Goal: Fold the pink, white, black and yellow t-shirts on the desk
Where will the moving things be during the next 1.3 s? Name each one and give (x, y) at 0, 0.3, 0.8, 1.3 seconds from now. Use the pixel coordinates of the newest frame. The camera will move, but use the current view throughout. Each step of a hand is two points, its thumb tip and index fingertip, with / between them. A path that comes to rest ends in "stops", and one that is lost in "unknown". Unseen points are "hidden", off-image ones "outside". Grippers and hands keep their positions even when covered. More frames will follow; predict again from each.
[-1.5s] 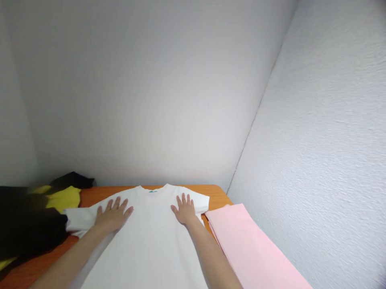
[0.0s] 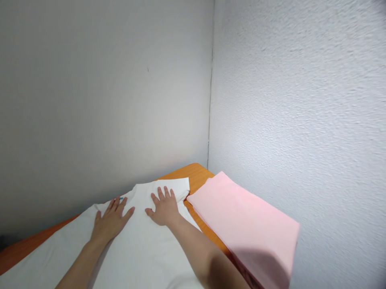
white t-shirt: (133, 253) (135, 254) outside outside
left hand: (132, 208)/(125, 198) (122, 216)/(121, 201) outside outside
right hand: (146, 209)/(153, 193) (146, 210)/(153, 194) (148, 218)/(152, 202) (177, 263)/(177, 231)

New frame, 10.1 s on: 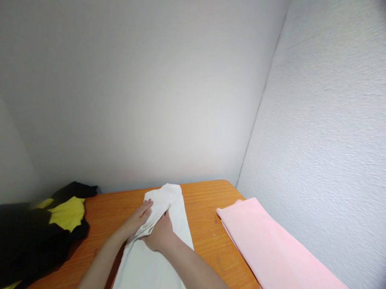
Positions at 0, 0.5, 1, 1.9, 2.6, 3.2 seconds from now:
white t-shirt: (158, 245) (163, 243) (163, 246) (161, 264) (162, 286) outside
left hand: (151, 209)/(152, 203) (155, 219)/(153, 205) (161, 219)/(164, 204) (162, 223)/(165, 205) (165, 220)/(161, 205) outside

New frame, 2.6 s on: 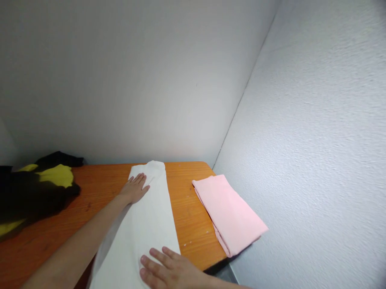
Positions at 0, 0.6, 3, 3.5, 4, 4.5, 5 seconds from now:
white t-shirt: (145, 225) (140, 252) (137, 230) (135, 234) (136, 232) (134, 238) (135, 232)
left hand: (148, 186)/(146, 176) (111, 254)/(123, 228) (120, 199)/(116, 196) (109, 215)/(106, 208) outside outside (128, 256)/(132, 235)
right hand: outside/(140, 272) outside (162, 191)/(165, 192) (174, 205)/(175, 207) (172, 260)/(174, 266) (175, 254)/(178, 263) (134, 257)/(140, 233)

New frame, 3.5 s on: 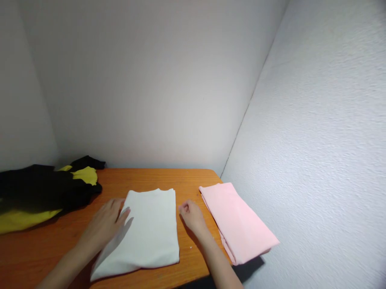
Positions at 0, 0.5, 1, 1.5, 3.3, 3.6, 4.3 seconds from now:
white t-shirt: (147, 231) (147, 228) (146, 233) (147, 227) hidden (221, 225) (240, 224)
left hand: (126, 210)/(123, 205) (94, 275)/(89, 282) (91, 278)/(81, 287) (140, 249)/(144, 231) unknown
right hand: (182, 207)/(183, 209) (178, 256)/(181, 263) (182, 252)/(184, 261) (146, 250)/(151, 229) unknown

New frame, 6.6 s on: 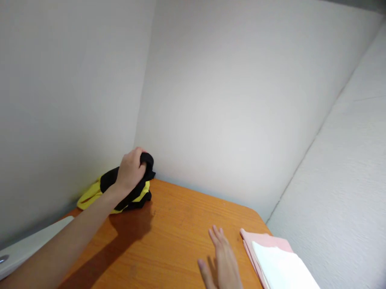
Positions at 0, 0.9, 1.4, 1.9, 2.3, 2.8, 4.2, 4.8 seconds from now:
black t-shirt with heart print: (130, 183) (196, 255) (200, 252) (205, 280) (193, 263) (188, 257) (186, 267) (187, 265)
left hand: (142, 163)/(147, 157) (188, 256)/(181, 242) unknown
right hand: (203, 261)/(212, 233) (208, 270)/(209, 247) (303, 283)/(294, 269) (273, 215)/(273, 215) (217, 230)/(217, 223) (204, 225)/(207, 215) (194, 254)/(200, 235) (206, 272)/(215, 247)

